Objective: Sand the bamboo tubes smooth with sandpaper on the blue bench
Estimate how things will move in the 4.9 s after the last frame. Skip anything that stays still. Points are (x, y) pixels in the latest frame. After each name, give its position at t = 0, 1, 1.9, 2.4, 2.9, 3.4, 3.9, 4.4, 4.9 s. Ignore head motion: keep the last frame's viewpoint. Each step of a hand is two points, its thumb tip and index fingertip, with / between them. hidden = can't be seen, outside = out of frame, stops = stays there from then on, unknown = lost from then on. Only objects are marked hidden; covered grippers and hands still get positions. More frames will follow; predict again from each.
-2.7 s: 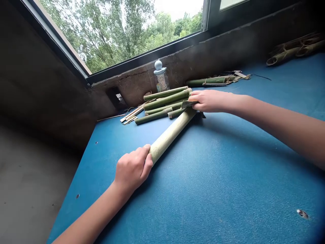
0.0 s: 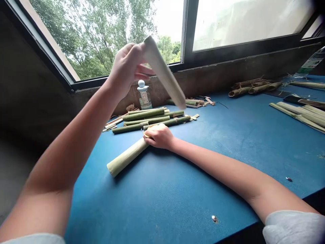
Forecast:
thick pale green bamboo tube: (135, 151) (137, 150) (140, 143) (140, 136) stops
whitish peeled bamboo tube: (165, 73) (125, 146) (101, 140) (144, 155) stops
tan sheet of sandpaper: (149, 134) (149, 132) (133, 150) (158, 129) (152, 136) (150, 139) (140, 156) (137, 157) (149, 134)
left hand: (146, 45)/(151, 53) (138, 132)/(138, 132) (87, 163)/(80, 147) (133, 173)/(126, 169) (134, 170)/(121, 171) (135, 172)/(123, 171) (95, 118)/(95, 125) (105, 107)/(100, 106) unknown
right hand: (146, 137)/(149, 137) (148, 137)/(151, 137) (132, 163)/(127, 156) (159, 130)/(160, 131) (152, 146)/(145, 140) (150, 149)/(142, 142) (143, 167)/(133, 162) (140, 173)/(130, 170) (150, 150)/(141, 147)

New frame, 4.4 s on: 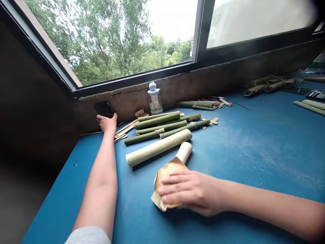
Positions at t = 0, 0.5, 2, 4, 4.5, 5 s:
tan sheet of sandpaper: (169, 179) (176, 147) (175, 151) (174, 151) (173, 155) (171, 165)
right hand: (180, 204)/(163, 199) (180, 167)/(168, 164) (182, 165)/(169, 159) (179, 169)/(166, 161) (180, 174)/(166, 166) (178, 185)/(163, 175)

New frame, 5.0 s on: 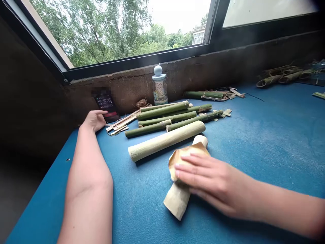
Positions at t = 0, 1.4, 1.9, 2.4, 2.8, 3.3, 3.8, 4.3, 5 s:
whitish peeled bamboo tube: (187, 176) (183, 173) (183, 173) (188, 172) (183, 170) (191, 176) (186, 175) (187, 174) (189, 173)
tan sheet of sandpaper: (185, 161) (183, 146) (179, 149) (180, 155) (186, 140) (177, 165) (181, 150) (184, 149) (179, 179)
left hand: (103, 104)/(107, 105) (97, 103)/(100, 103) unknown
right hand: (195, 185)/(176, 173) (189, 172)/(174, 162) (187, 172)/(173, 165) (188, 174)/(174, 166) (190, 153)/(178, 148) (190, 196)/(172, 184) (189, 170)/(177, 166) (190, 168)/(179, 164) (196, 183)/(177, 172)

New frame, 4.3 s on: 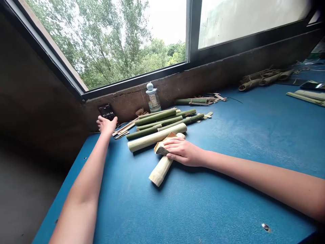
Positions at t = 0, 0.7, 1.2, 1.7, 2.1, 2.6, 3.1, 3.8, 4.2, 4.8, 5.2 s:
whitish peeled bamboo tube: (167, 161) (166, 159) (167, 162) (164, 169) (165, 165) (165, 165) (166, 161) (167, 161) (168, 162) (165, 163) (166, 164)
tan sheet of sandpaper: (165, 144) (159, 163) (160, 158) (163, 149) (167, 143) (167, 144) (163, 160) (163, 164) (170, 167) (162, 166) (167, 164)
left hand: (119, 116)/(114, 115) (159, 193)/(161, 178) (161, 190)/(156, 177) (157, 188)/(147, 194) (159, 186)/(148, 191) (158, 186)/(148, 191) (155, 181)/(149, 189) (153, 182)/(150, 189) (155, 183)/(150, 190) (154, 184)/(149, 190) (154, 184)/(148, 190)
right hand: (168, 156)/(162, 155) (170, 165)/(158, 160) (171, 168)/(158, 162) (172, 162)/(159, 158) (174, 156)/(161, 152) (175, 161)/(159, 161) (171, 174)/(158, 171) (168, 185)/(154, 178) (173, 190)/(157, 178) (167, 186)/(152, 179) (175, 182)/(159, 179)

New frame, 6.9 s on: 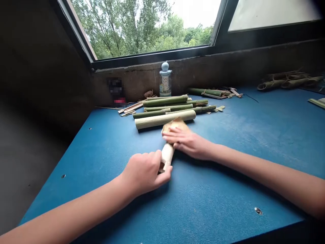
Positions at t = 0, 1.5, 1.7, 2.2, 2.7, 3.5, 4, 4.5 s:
whitish peeled bamboo tube: (169, 148) (161, 141) (153, 144) (151, 155) (148, 165) (151, 170) (150, 163) (148, 155)
tan sheet of sandpaper: (174, 129) (184, 116) (176, 122) (176, 127) (165, 143) (172, 154) (172, 147) (171, 141)
left hand: (168, 168)/(158, 166) (146, 163)/(151, 151) (150, 158)/(142, 151) (135, 175)/(132, 173) (148, 174)/(144, 166) (154, 173)/(143, 178) (155, 169)/(151, 160) (155, 164)/(150, 150)
right hand: (174, 149)/(162, 140) (182, 126)/(174, 121) (174, 135)/(164, 128) (179, 128)/(171, 130) (172, 162)/(158, 160) (172, 173)/(158, 160) (170, 157)/(160, 153) (171, 152)/(160, 146)

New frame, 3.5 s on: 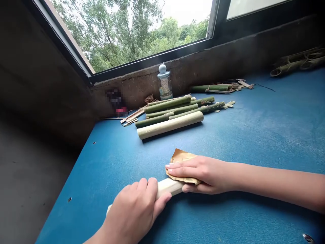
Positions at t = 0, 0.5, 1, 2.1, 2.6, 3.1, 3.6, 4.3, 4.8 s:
whitish peeled bamboo tube: (160, 189) (158, 179) (155, 169) (156, 162) (151, 162) (150, 163) (149, 161) (148, 165) (151, 166)
tan sheet of sandpaper: (182, 167) (180, 157) (179, 150) (176, 144) (178, 141) (184, 143) (179, 140) (174, 142) (179, 147)
left hand: (164, 193)/(152, 198) (165, 186)/(159, 176) (164, 179)/(156, 163) (162, 169)/(155, 162) (159, 168)/(158, 156) (160, 160)/(155, 156) (159, 163)/(155, 155) (161, 166)/(151, 165) (164, 167)/(150, 168)
right hand: (185, 191)/(167, 176) (180, 171)/(168, 166) (181, 164)/(166, 157) (177, 157)/(164, 154) (176, 137)/(172, 144) (182, 166)/(168, 160) (174, 146)/(167, 145) (172, 148)/(164, 147) (185, 160)/(172, 157)

